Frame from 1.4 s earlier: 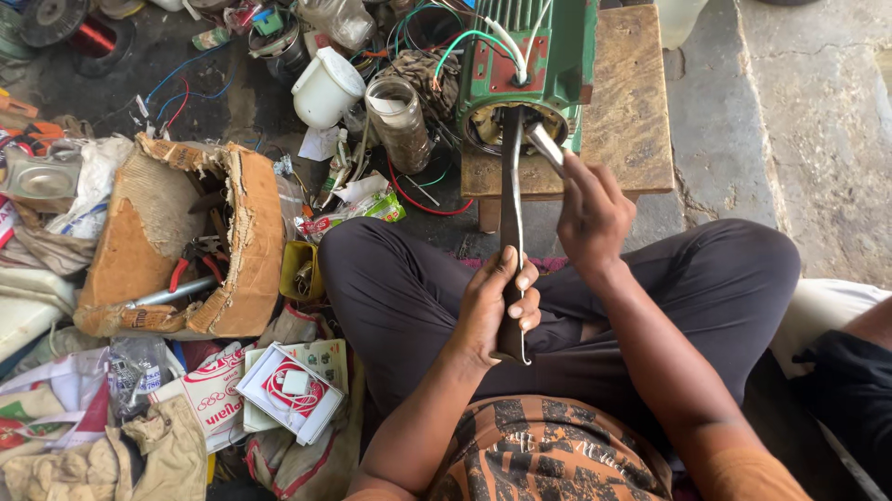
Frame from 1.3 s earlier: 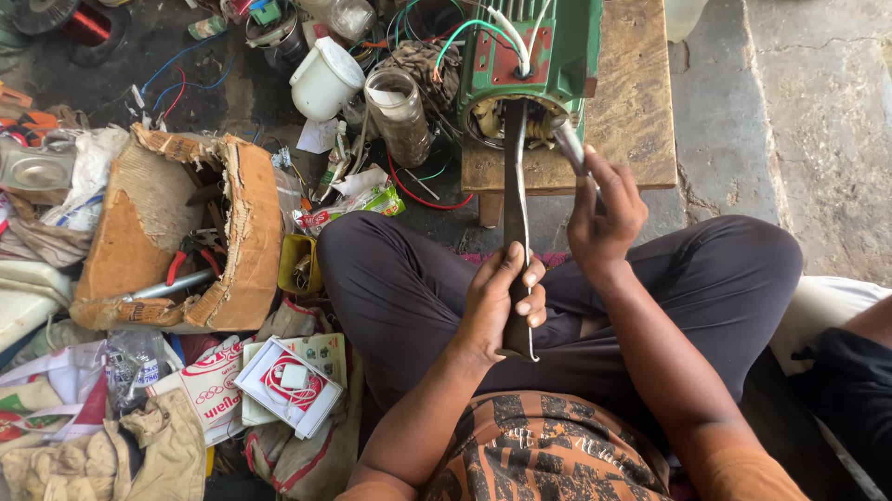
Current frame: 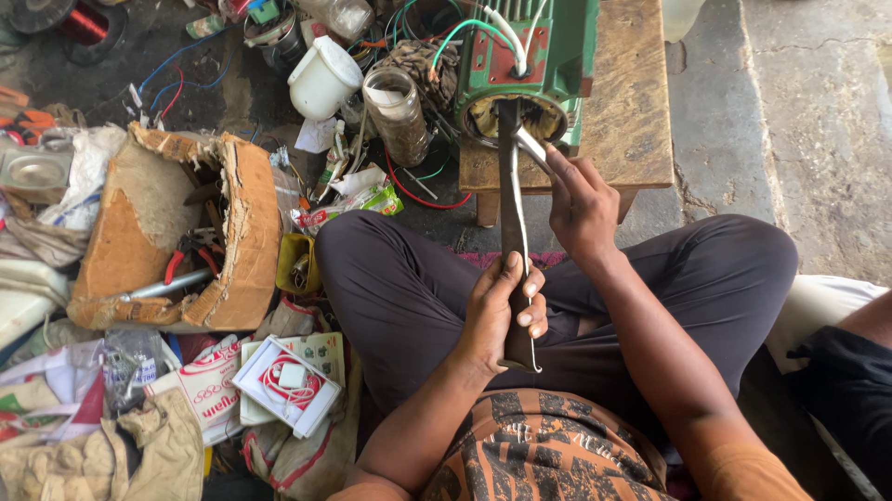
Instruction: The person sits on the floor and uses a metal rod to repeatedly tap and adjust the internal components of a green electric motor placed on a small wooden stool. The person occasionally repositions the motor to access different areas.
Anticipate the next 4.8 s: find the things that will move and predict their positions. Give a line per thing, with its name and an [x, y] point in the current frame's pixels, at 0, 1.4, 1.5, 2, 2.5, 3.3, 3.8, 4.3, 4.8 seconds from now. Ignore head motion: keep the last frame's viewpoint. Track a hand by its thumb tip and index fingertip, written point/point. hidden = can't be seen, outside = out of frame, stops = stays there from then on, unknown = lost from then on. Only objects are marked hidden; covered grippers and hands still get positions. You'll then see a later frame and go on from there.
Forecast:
green electric motor: [523, 64] [523, 64] [523, 64] [523, 64] [522, 54] [510, 62] [513, 58] [513, 76] [513, 101]
long flat dark metal bar: [514, 234] [531, 252] [535, 253] [563, 284] [567, 292] [657, 312] [610, 320] [579, 290] [573, 252]
short shiny metal rod: [537, 150] [557, 213] [551, 212] [560, 231] [561, 241] [689, 264] [612, 288] [577, 271] [562, 233]
left hand: [509, 255]/[526, 271] [540, 294]/[548, 304] [548, 298]/[557, 301] [466, 218]/[467, 216] outside [519, 133]/[449, 64] [494, 130]/[462, 64] [501, 235]/[468, 204] [495, 143]/[451, 103]
right hand: [559, 178]/[553, 152] [551, 215]/[552, 199] [534, 219]/[551, 209] [548, 255]/[562, 242] [551, 263]/[565, 252] [658, 277]/[680, 276] [603, 305]/[617, 275] [572, 281]/[576, 263] [564, 253]/[570, 233]

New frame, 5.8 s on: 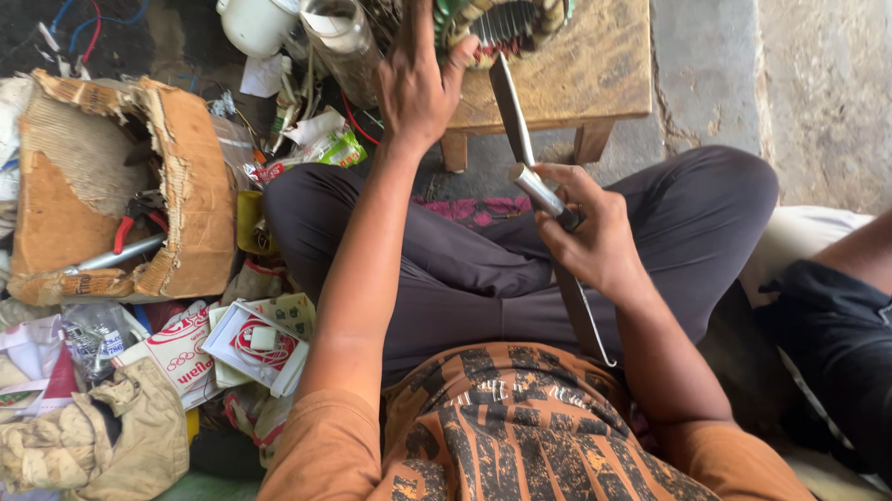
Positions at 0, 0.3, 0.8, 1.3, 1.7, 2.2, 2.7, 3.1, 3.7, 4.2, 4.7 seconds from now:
green electric motor: [499, 22] [484, 13] [410, 57] [309, 157] stops
long flat dark metal bar: [549, 216] [547, 224] [529, 197] [521, 165] [513, 158] [508, 165] [507, 165] [509, 166] [511, 171] stops
short shiny metal rod: [542, 195] [539, 196] [506, 154] [510, 84] [543, 117] [512, 94] [554, 72] [531, 67] [530, 100] [526, 109] [535, 92]
left hand: [469, 39]/outside [462, 56]/outside [455, 90]/[388, 30] [520, 195]/[547, 179] [514, 185]/[529, 203] [509, 183]/[521, 201] [509, 193]/[523, 210] [513, 203]/[527, 220] [511, 163]/[541, 188] [526, 193]/[545, 208] [520, 198]/[540, 216]
right hand: [542, 214]/[541, 174] [543, 218]/[535, 162] [524, 187]/[516, 131] [511, 116]/[515, 80] [570, 132]/[560, 116] [558, 109]/[541, 88] [590, 84]/[557, 68] [582, 95]/[555, 70] [568, 114]/[549, 95] [558, 127]/[544, 102] [564, 115]/[551, 93]

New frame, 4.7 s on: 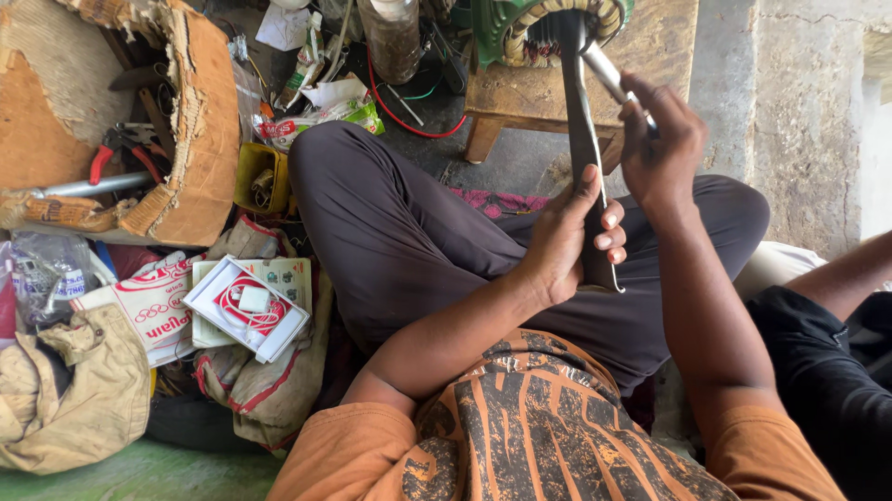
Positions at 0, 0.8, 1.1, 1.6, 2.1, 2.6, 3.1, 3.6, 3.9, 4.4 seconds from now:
right hand: [634, 104]/[629, 80] [620, 117]/[618, 88] [621, 116]/[618, 87] [632, 109]/[628, 80] [624, 110]/[622, 77] [631, 110]/[632, 75] [628, 107]/[628, 76] [627, 105]/[630, 73] [625, 108]/[626, 76] [618, 114]/[615, 84]

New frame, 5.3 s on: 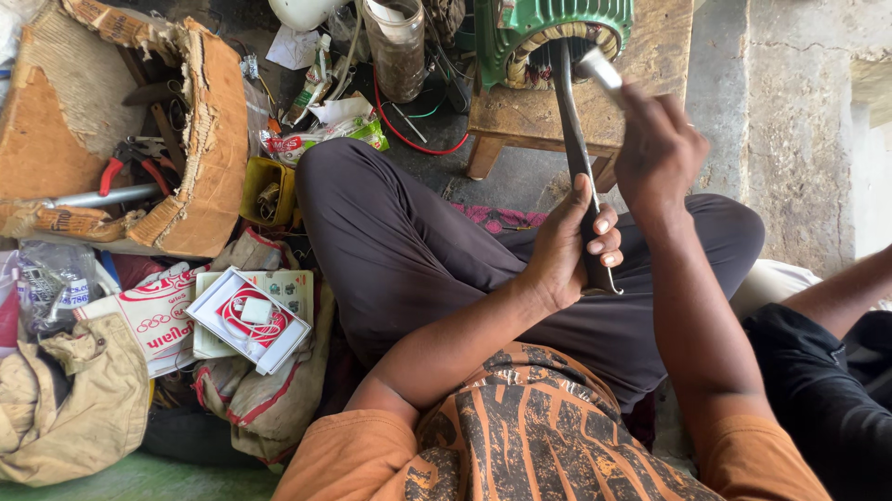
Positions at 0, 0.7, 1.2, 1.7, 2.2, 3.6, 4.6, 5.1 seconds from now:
long flat dark metal bar: [578, 164] [587, 174] [589, 172] [590, 183] [590, 179] [585, 182] [575, 199] [588, 203]
short shiny metal rod: [608, 77] [596, 89] [615, 83] [606, 122] [606, 117] [617, 108] [586, 101] [628, 99]
left hand: [574, 180]/[593, 208] [582, 186]/[606, 200] [586, 186]/[603, 212] [603, 208]/[608, 232] [602, 199]/[609, 220] [592, 191]/[604, 213] [570, 213]/[591, 234] [592, 229]/[601, 252]
right hand: [634, 110]/[629, 83] [623, 114]/[615, 92] [641, 119]/[639, 87] [623, 147]/[624, 120] [624, 144]/[623, 113] [630, 132]/[633, 102] [631, 95]/[601, 85] [643, 121]/[644, 90]

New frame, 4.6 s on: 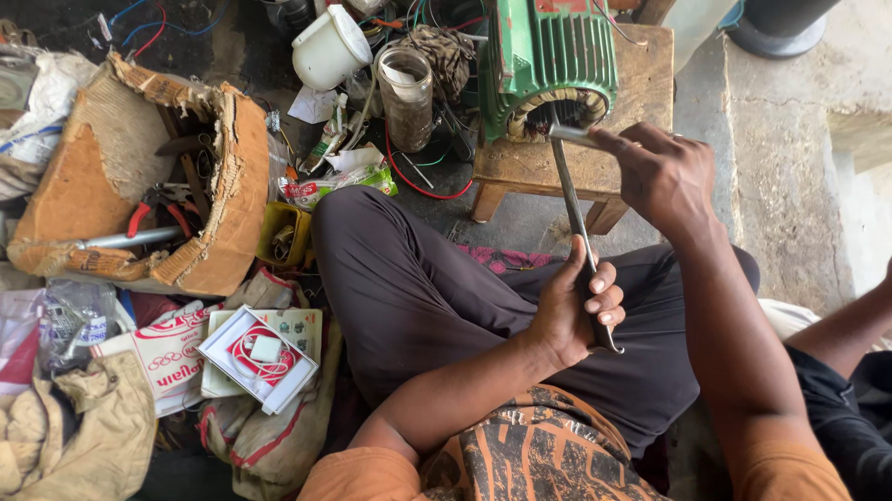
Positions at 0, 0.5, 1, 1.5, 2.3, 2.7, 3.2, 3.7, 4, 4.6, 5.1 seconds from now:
long flat dark metal bar: [576, 227] [588, 231] [590, 291] [591, 331] [584, 246] [588, 245] [581, 230] [588, 229] [588, 225] [584, 227] [586, 218]
short shiny metal rod: [583, 138] [622, 136] [584, 242] [588, 279] [565, 144] [569, 143] [570, 147] [558, 131] [549, 129] [606, 177] [601, 177]
left hand: [571, 240]/[593, 260] [593, 255]/[603, 277] [618, 347]/[605, 339] [600, 377]/[578, 370] [578, 243]/[594, 258] [583, 242]/[601, 256] [586, 247]/[604, 258] [582, 231]/[601, 245] [574, 222]/[595, 233] [577, 245]/[596, 262] [581, 227]/[598, 247]
right hand: [624, 132]/[595, 124] [637, 155]/[636, 128] [573, 280]/[583, 234] [572, 304]/[572, 277] [571, 182]/[584, 125] [574, 181]/[586, 126] [575, 185]/[586, 128] [576, 168]/[577, 113] [572, 160]/[568, 108] [601, 199]/[612, 169] [622, 195]/[618, 172]

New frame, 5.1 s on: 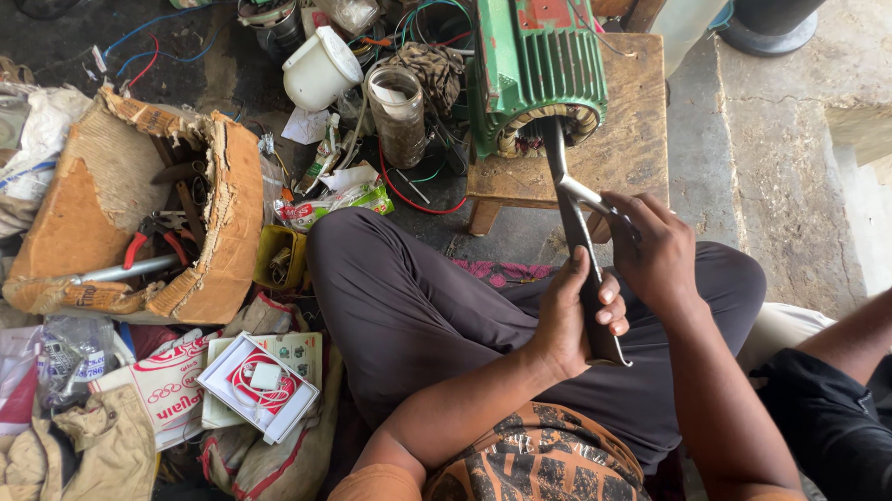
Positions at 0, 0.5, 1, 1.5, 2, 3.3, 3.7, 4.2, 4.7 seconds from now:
short shiny metal rod: [591, 199] [584, 182] [580, 173] [577, 171] [575, 167] [603, 136] [612, 138] [611, 135] [602, 138]
right hand: [613, 216]/[608, 194] [608, 201]/[598, 175] [606, 192]/[596, 167] [603, 188]/[593, 164] [600, 185]/[591, 163] [629, 154]/[622, 135] [642, 159]/[632, 137] [641, 157]/[631, 136] [627, 157]/[626, 140]

